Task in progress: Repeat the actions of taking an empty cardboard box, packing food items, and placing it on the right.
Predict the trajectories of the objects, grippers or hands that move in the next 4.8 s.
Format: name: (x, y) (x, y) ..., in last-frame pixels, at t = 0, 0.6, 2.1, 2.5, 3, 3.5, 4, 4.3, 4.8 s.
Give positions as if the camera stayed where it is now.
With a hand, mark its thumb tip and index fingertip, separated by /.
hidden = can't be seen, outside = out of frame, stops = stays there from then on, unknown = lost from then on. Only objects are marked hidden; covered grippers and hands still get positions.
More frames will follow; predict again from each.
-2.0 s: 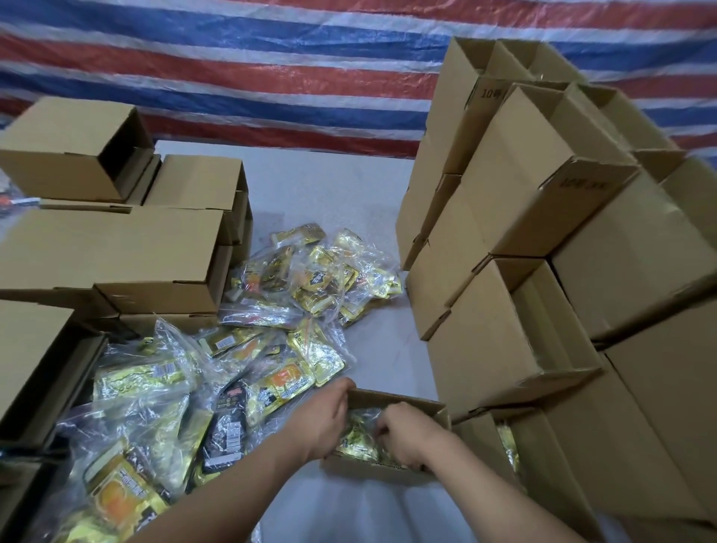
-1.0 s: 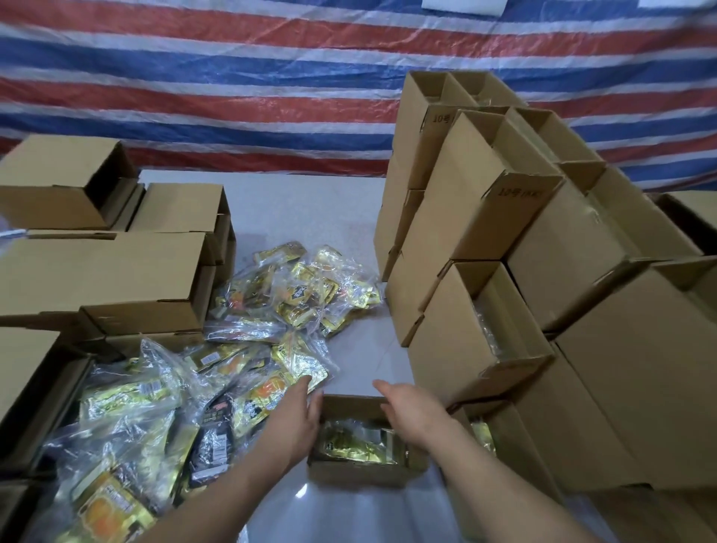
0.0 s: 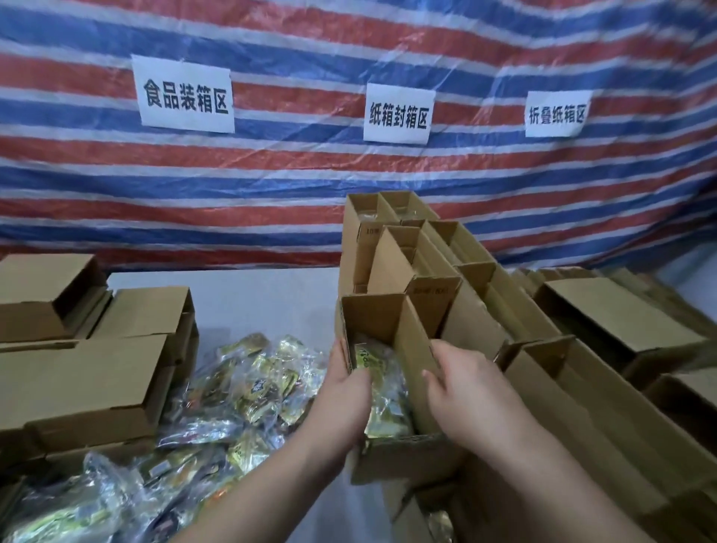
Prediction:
open cardboard box: (398, 386) (450, 361) (458, 378) (455, 354) stops
clear bag of gold snack packets: (383, 392) (454, 346) (453, 347) hidden hidden hidden hidden hidden hidden
open cardboard box: (47, 296) (47, 296) (47, 296) (47, 296) (18, 290) (3, 295) (138, 395) (254, 542) outside
left hand: (364, 371)/(363, 321) (440, 332)/(439, 307) (396, 314)/(382, 309) (204, 367)/(212, 376) (83, 297)/(48, 270) (1, 293)/(11, 287) (105, 348)/(122, 362) (245, 487)/(254, 483) (255, 528)/(275, 521)
right hand: (419, 363)/(417, 354) (490, 329)/(490, 310) (432, 292)/(440, 276) (269, 311)/(282, 298) (144, 313)/(160, 264) (123, 270)/(140, 226) (207, 341)/(195, 347) (324, 501)/(316, 507) (327, 531)/(321, 540)

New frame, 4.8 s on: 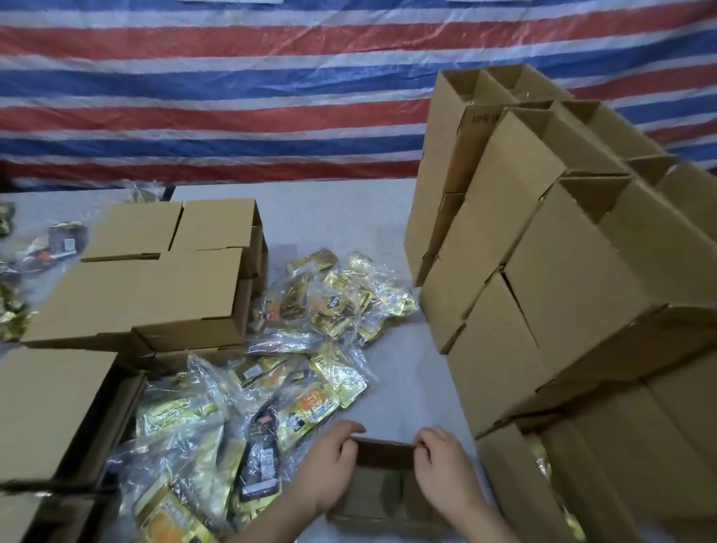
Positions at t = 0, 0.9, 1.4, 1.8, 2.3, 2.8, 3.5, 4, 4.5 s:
open cardboard box: (383, 488) (380, 463) (380, 463) (380, 463) (385, 489) (389, 484) (389, 480) (384, 477) (384, 477)
clear bag of orange-gold snack packets: (305, 410) (320, 411) (313, 330) (392, 295) (398, 446) (369, 493) (369, 486) (372, 486) (381, 481)
clear bag of gold snack packets: (179, 411) (179, 411) (179, 411) (179, 411) (179, 411) (179, 411) (179, 411) (179, 411) (194, 414)
left hand: (350, 436)/(368, 432) (320, 430)/(309, 391) (340, 332)/(314, 318) (365, 278)/(376, 264) (350, 438)/(356, 442) (354, 436)/(357, 448) (350, 435)/(357, 445) (294, 398)/(294, 390) (212, 443)/(207, 379)
right hand: (420, 445)/(413, 452) (406, 413)/(400, 421) (351, 327)/(354, 308) (361, 296)/(339, 287) (394, 461)/(390, 452) (372, 508)/(378, 465) (377, 480)/(382, 502) (376, 460)/(385, 477) (336, 394)/(334, 407)

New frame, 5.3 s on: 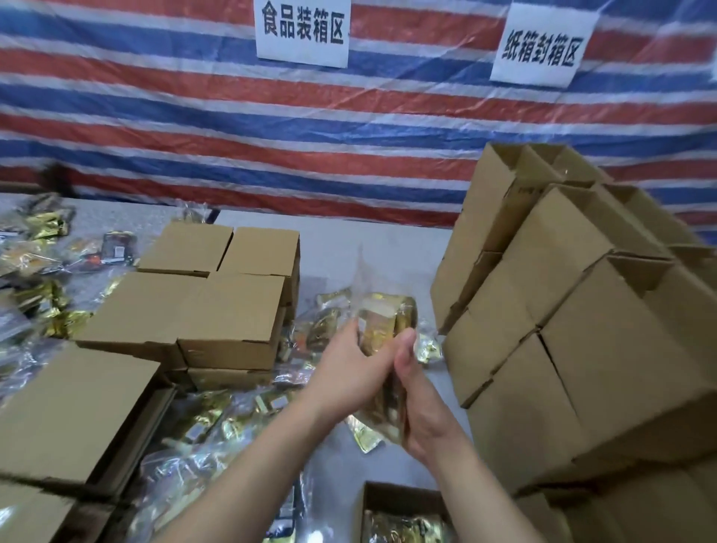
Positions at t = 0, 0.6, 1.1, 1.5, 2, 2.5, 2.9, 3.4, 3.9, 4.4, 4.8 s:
open cardboard box: (406, 515) (406, 515) (416, 530) (416, 533) (416, 538) outside outside outside outside outside outside
clear bag of gold snack packets: (383, 353) (465, 458) (385, 527) (398, 527) (385, 539) (415, 540) outside outside outside outside outside
left hand: (412, 330)/(391, 337) (371, 463)/(369, 451) (369, 486)/(370, 495) (369, 490)/(372, 498) (370, 479)/(376, 488) (375, 483)/(341, 466) (402, 538)/(387, 519) outside/(527, 542) outside/(619, 541) outside outside/(671, 538)
right hand: (391, 345)/(359, 333) (456, 488)/(465, 468) outside/(377, 522) (373, 539)/outside (382, 522)/outside (436, 500)/(423, 491) (434, 533)/(432, 522) outside/(575, 498) outside/(714, 512) outside/(682, 537) outside

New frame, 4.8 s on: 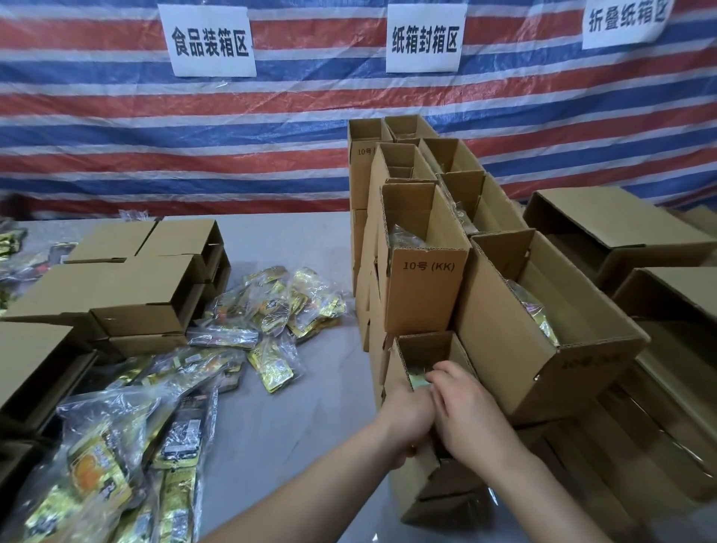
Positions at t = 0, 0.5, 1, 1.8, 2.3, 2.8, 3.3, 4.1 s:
open cardboard box: (435, 416) (434, 419) (419, 398) stops
open cardboard box: (28, 374) (28, 374) (28, 374) outside (57, 339) (252, 409) (272, 440) (272, 421)
clear bag of gold snack packets: (273, 363) (273, 363) (273, 363) (273, 363) (273, 363) (273, 363) (273, 363) (272, 380)
left hand: (429, 386)/(434, 384) (407, 368)/(399, 372) (250, 351)/(253, 370) (65, 363)/(42, 333) (33, 318)/(66, 298) (225, 362)/(230, 366) (252, 385)/(252, 396) (276, 379)/(287, 368)
right hand: (435, 386)/(429, 390) (429, 378)/(423, 382) (303, 348)/(306, 348) (126, 340)/(137, 338) (114, 306)/(124, 268) (282, 375)/(281, 377) (291, 410)/(296, 408) (308, 370)/(313, 367)

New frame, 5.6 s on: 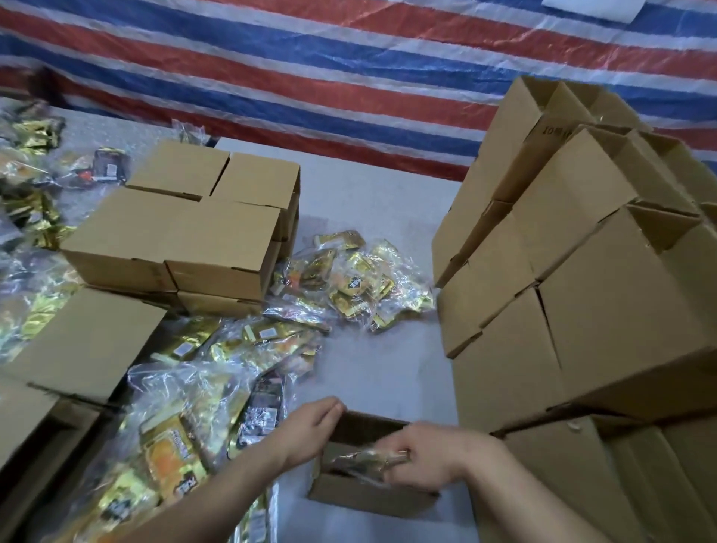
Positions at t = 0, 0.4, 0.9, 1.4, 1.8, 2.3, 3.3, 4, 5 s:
open cardboard box: (375, 465) (371, 470) (372, 467) (373, 471) (374, 470) (377, 472) (395, 508) (395, 508) (362, 486)
clear bag of gold snack packets: (370, 461) (343, 468) (340, 468) (362, 486) stops
clear bag of orange-gold snack packets: (174, 457) (174, 457) (174, 457) (174, 457) (174, 457) (183, 464) (437, 312) (476, 316) (380, 463)
left hand: (340, 407)/(339, 423) (342, 411)/(343, 427) (343, 412)/(342, 426) (344, 411)/(342, 425) (262, 402)/(283, 382) (162, 478)/(221, 408) (385, 334)/(403, 289) (484, 316)/(463, 319) (348, 424)/(346, 431)
right hand: (388, 475)/(375, 467) (354, 484)/(351, 460) (349, 462)/(352, 475) (377, 402)/(381, 414) (380, 408)/(386, 431) (384, 397)/(387, 420) (447, 269)/(391, 287) (464, 294)/(426, 298) (377, 507)/(382, 418)

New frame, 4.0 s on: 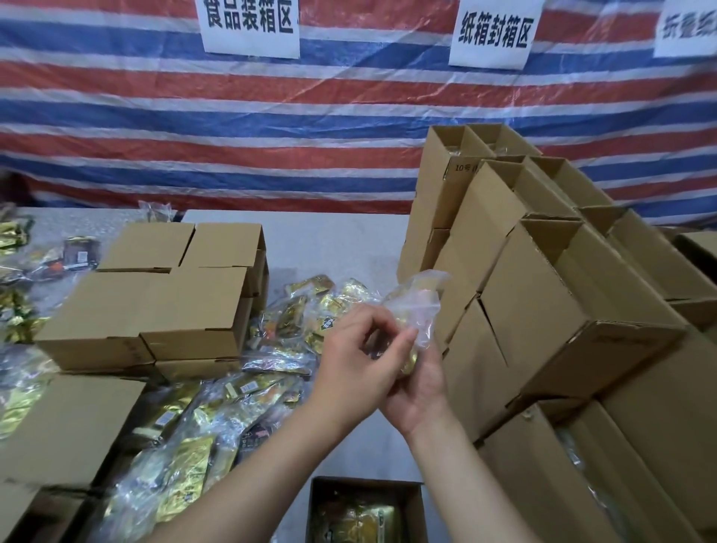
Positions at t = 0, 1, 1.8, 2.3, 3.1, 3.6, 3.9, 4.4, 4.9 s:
open cardboard box: (367, 513) (353, 519) (356, 512) (354, 520) (361, 521) (368, 524) (369, 520) (364, 513) (356, 505)
clear bag of orange-gold snack packets: (401, 330) (361, 488) (335, 509) (324, 520) (334, 528) (343, 530) (347, 527) (342, 512) (358, 505)
left hand: (411, 329)/(397, 335) (332, 460)/(333, 468) (330, 456)/(326, 476) (327, 460)/(324, 478) (333, 467)/(331, 484) (337, 465)/(335, 481) (337, 465)/(334, 483) (338, 456)/(331, 477) (329, 429)/(318, 411)
right hand: (405, 315)/(370, 324) (367, 534)/(362, 445) (331, 534)/(321, 476) (338, 523)/(330, 492) (368, 523)/(365, 507) (338, 525)/(342, 520) (341, 510)/(343, 512) (359, 483)/(368, 487) (401, 480)/(391, 470)

